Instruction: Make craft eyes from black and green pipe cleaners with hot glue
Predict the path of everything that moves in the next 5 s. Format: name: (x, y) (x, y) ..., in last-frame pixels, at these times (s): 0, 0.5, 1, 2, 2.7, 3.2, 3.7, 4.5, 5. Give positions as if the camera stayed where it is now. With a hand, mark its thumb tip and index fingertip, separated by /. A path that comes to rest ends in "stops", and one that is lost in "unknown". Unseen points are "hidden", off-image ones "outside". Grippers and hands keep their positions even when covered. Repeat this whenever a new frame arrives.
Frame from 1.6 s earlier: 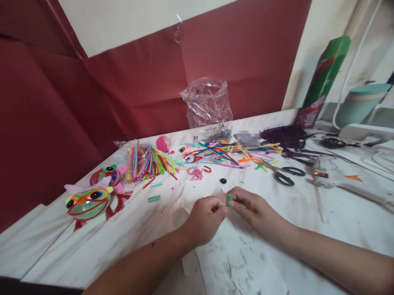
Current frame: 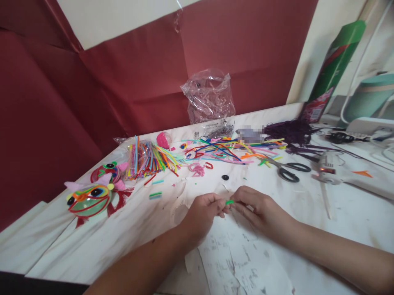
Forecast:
short green pipe cleaner piece: (230, 202) (228, 200) (227, 198) (225, 194) (228, 195) (229, 201) (232, 204) stops
left hand: (227, 202)/(226, 210) (228, 202)/(228, 210) (220, 202)/(221, 215) (218, 197)/(220, 203) (228, 203)/(228, 204) (221, 201)/(223, 208) (217, 213)/(219, 217) (220, 217)/(220, 216) (221, 217)/(220, 215)
right hand: (235, 202)/(231, 211) (234, 202)/(230, 207) (233, 204)/(232, 212) (230, 195)/(237, 211) (230, 190)/(235, 200) (229, 194)/(238, 205) (236, 202)/(234, 204) (237, 206)/(230, 208) (238, 205)/(230, 207)

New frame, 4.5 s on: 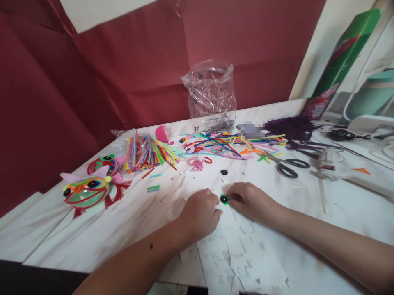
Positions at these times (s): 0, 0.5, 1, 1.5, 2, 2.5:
left hand: (217, 210)/(217, 209) (218, 210)/(217, 208) (215, 205)/(216, 203) (213, 204)/(215, 206) (213, 205)/(214, 207) (211, 201)/(213, 208)
right hand: (234, 200)/(227, 201) (236, 199)/(228, 201) (235, 199)/(228, 202) (235, 200)/(228, 200) (235, 190)/(231, 193) (292, 135)/(283, 138)

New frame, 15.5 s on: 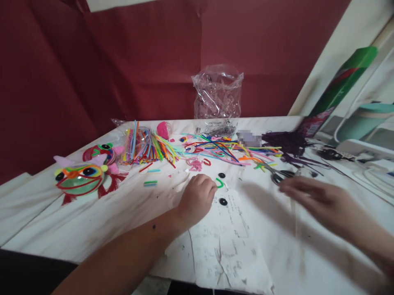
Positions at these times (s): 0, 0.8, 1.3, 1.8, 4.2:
short green pipe cleaner piece: (220, 183) (228, 201) stops
left hand: (214, 188)/(216, 193) (217, 207)/(218, 205) (218, 208)/(217, 205) (219, 208)/(218, 205) (226, 201)/(217, 207)
right hand: (283, 189)/(280, 190) (231, 198)/(230, 202) (232, 202)/(225, 201) (231, 204)/(224, 203) (264, 168)/(263, 169)

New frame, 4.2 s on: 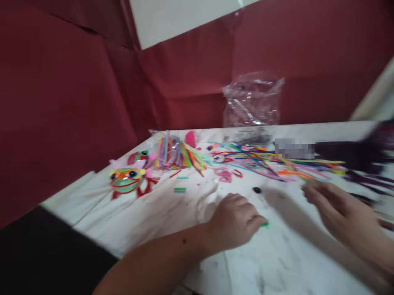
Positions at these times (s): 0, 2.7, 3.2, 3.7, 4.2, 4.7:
short mint green pipe cleaner piece: (183, 178) (183, 178) (183, 178) (183, 178) (180, 172) (178, 167)
left hand: (263, 221)/(251, 226) (165, 179)/(166, 182) (170, 182)/(171, 186) (174, 192)/(176, 193) (184, 179)/(184, 177) (180, 169)/(179, 169)

